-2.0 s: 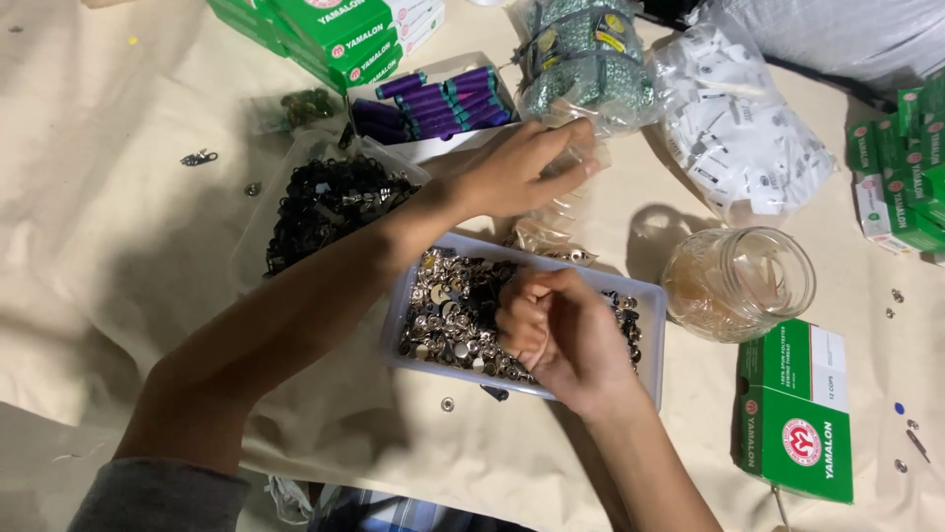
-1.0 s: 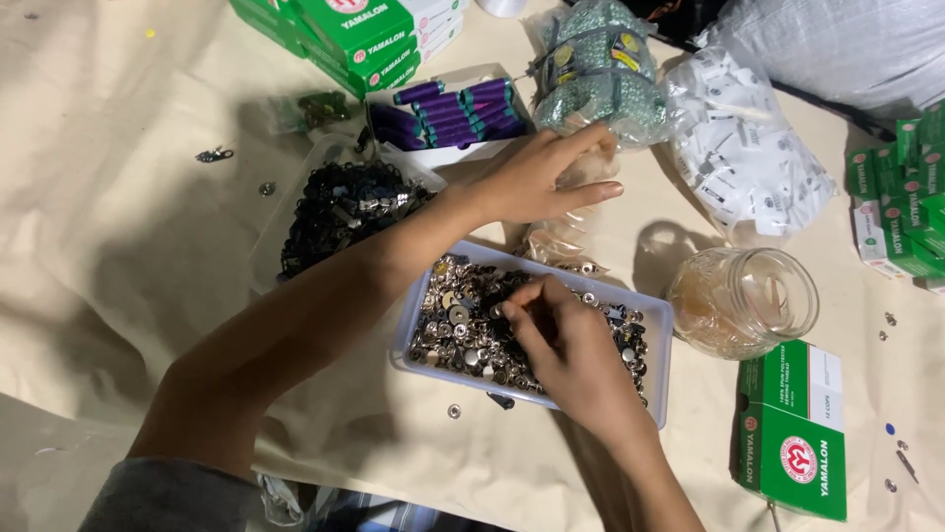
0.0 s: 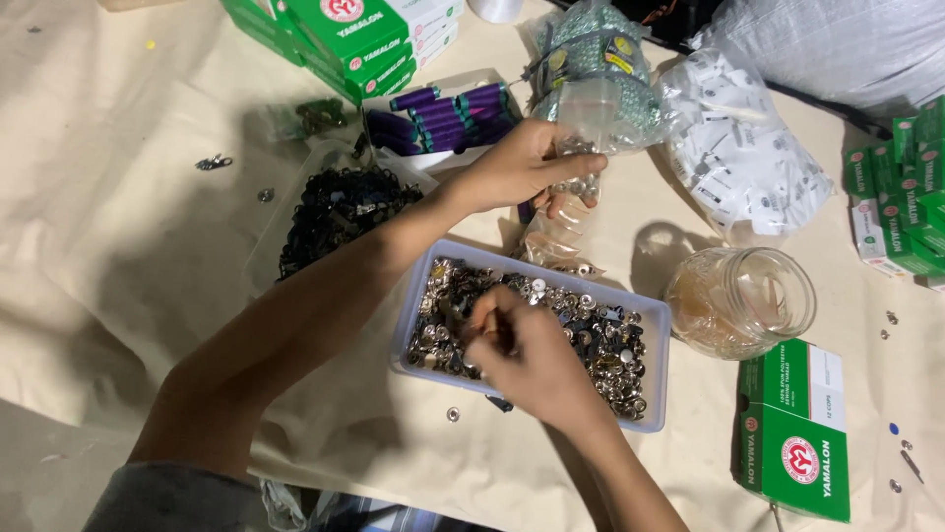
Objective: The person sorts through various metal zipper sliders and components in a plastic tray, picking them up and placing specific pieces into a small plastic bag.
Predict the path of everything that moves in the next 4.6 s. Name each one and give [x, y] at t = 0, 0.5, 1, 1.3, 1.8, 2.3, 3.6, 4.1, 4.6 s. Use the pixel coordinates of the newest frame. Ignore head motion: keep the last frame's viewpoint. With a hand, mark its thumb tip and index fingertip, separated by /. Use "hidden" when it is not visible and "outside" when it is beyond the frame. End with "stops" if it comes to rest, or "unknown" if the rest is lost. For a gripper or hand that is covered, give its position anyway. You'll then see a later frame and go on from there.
small clear zip bag of metal snaps: [583, 140] [591, 185] [590, 181] [590, 176] [588, 173] [592, 209] [604, 201] [607, 199] [639, 228]
few small silver metal snaps: hidden hidden hidden [438, 327] [598, 283] [663, 264] hidden hidden hidden
left hand: [607, 164]/[600, 170] [598, 232]/[590, 222] [583, 227]/[578, 212] [601, 207]/[587, 204] [595, 202]/[602, 197] [611, 234]/[623, 206] [626, 223]/[621, 207] [600, 232]/[637, 169] [620, 258]/[650, 212]
right hand: [477, 343]/[472, 331] [466, 312]/[446, 314] [440, 342]/[427, 318] [441, 340]/[432, 327] [611, 282]/[598, 255] [706, 262]/[680, 216] [712, 262]/[704, 210] [617, 242]/[630, 218] [633, 247]/[635, 231]

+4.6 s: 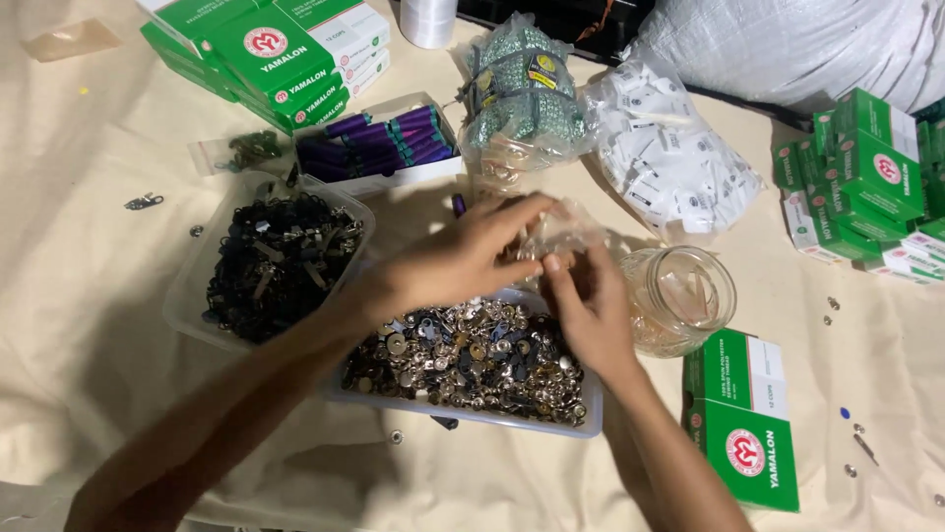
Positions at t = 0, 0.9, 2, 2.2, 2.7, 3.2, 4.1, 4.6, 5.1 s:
small clear zip bag of metal snaps: [555, 238] [525, 288] [514, 288] [493, 260] [469, 239] [468, 263] [476, 282] [477, 284] [487, 293]
left hand: [537, 268]/[560, 222] [497, 315]/[510, 287] [498, 324]/[496, 305] [478, 304]/[501, 260] [453, 254]/[477, 195] [476, 286]/[496, 234] [492, 298]/[501, 269] [483, 292]/[495, 284] [486, 294]/[503, 286]
right hand: [555, 256]/[556, 241] [516, 317]/[533, 316] [511, 330]/[528, 325] [500, 337]/[515, 326] [462, 370]/[465, 362] [501, 354]/[500, 339] [510, 331]/[509, 321] [510, 344]/[522, 325] [518, 338]/[517, 329]

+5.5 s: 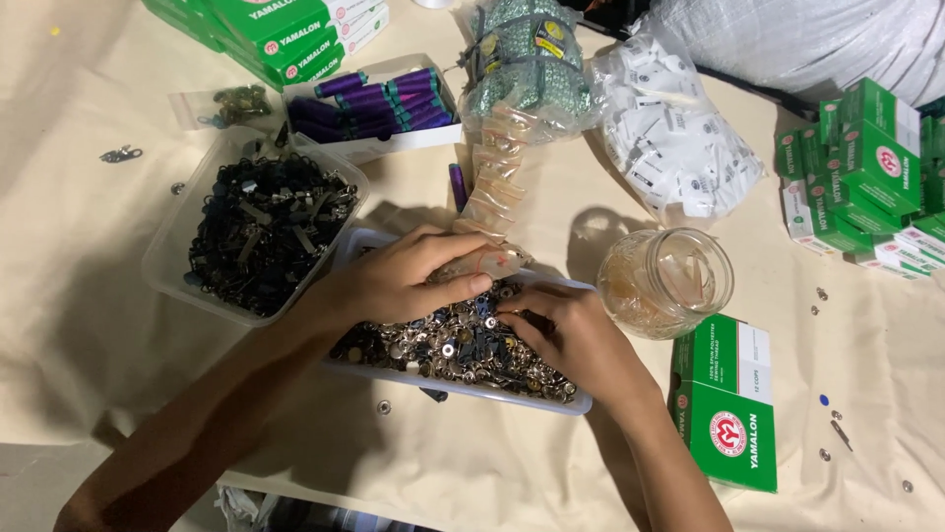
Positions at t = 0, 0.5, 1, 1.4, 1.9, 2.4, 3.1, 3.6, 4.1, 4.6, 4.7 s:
small clear zip bag of metal snaps: [480, 266] [482, 275] [480, 276] [476, 291] [479, 292] [473, 276] [463, 263] [486, 258] [490, 271] [477, 265] [479, 265]
left hand: [489, 269]/[507, 263] [492, 287]/[510, 267] [492, 302]/[508, 259] [493, 331]/[500, 272] [495, 335]/[505, 271] [490, 316]/[491, 253] [489, 289]/[496, 271] [509, 281]/[519, 261] [512, 281]/[522, 272] [496, 276]/[506, 266] [495, 284]/[507, 265]
right hand: [504, 319]/[493, 310] [489, 324]/[483, 312] [519, 304]/[521, 288] [529, 305]/[539, 289] [546, 282]/[532, 266] [533, 287]/[531, 282] [505, 334]/[500, 317] [514, 328]/[512, 311] [511, 324]/[504, 310] [507, 318]/[497, 306] [507, 313]/[497, 303]

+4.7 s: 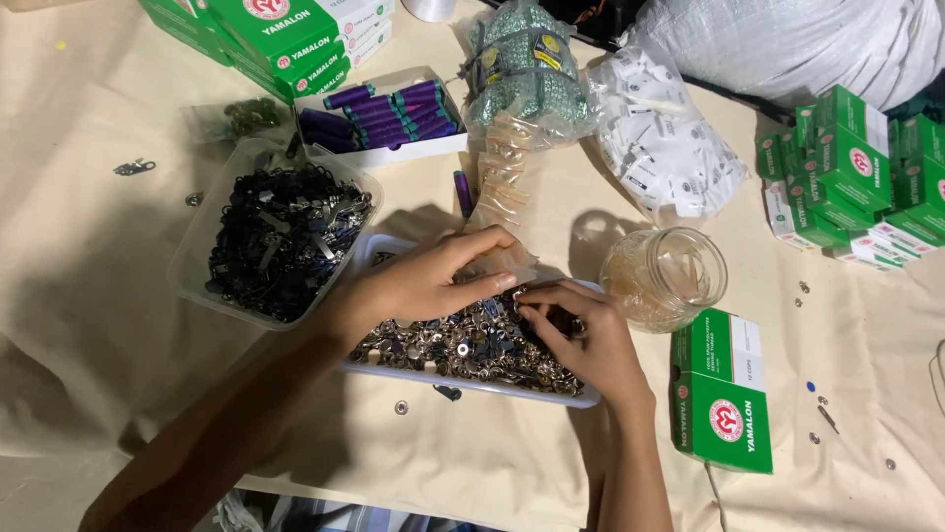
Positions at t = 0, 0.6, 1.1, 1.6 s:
small clear zip bag of metal snaps: [498, 265] [493, 286] stops
left hand: [515, 281]/[523, 264] [509, 322]/[518, 281] [509, 320]/[518, 298] [521, 318]/[519, 302]
right hand: [523, 310]/[514, 300] [522, 324]/[510, 311] [515, 326]/[517, 320] [517, 325]/[520, 326]

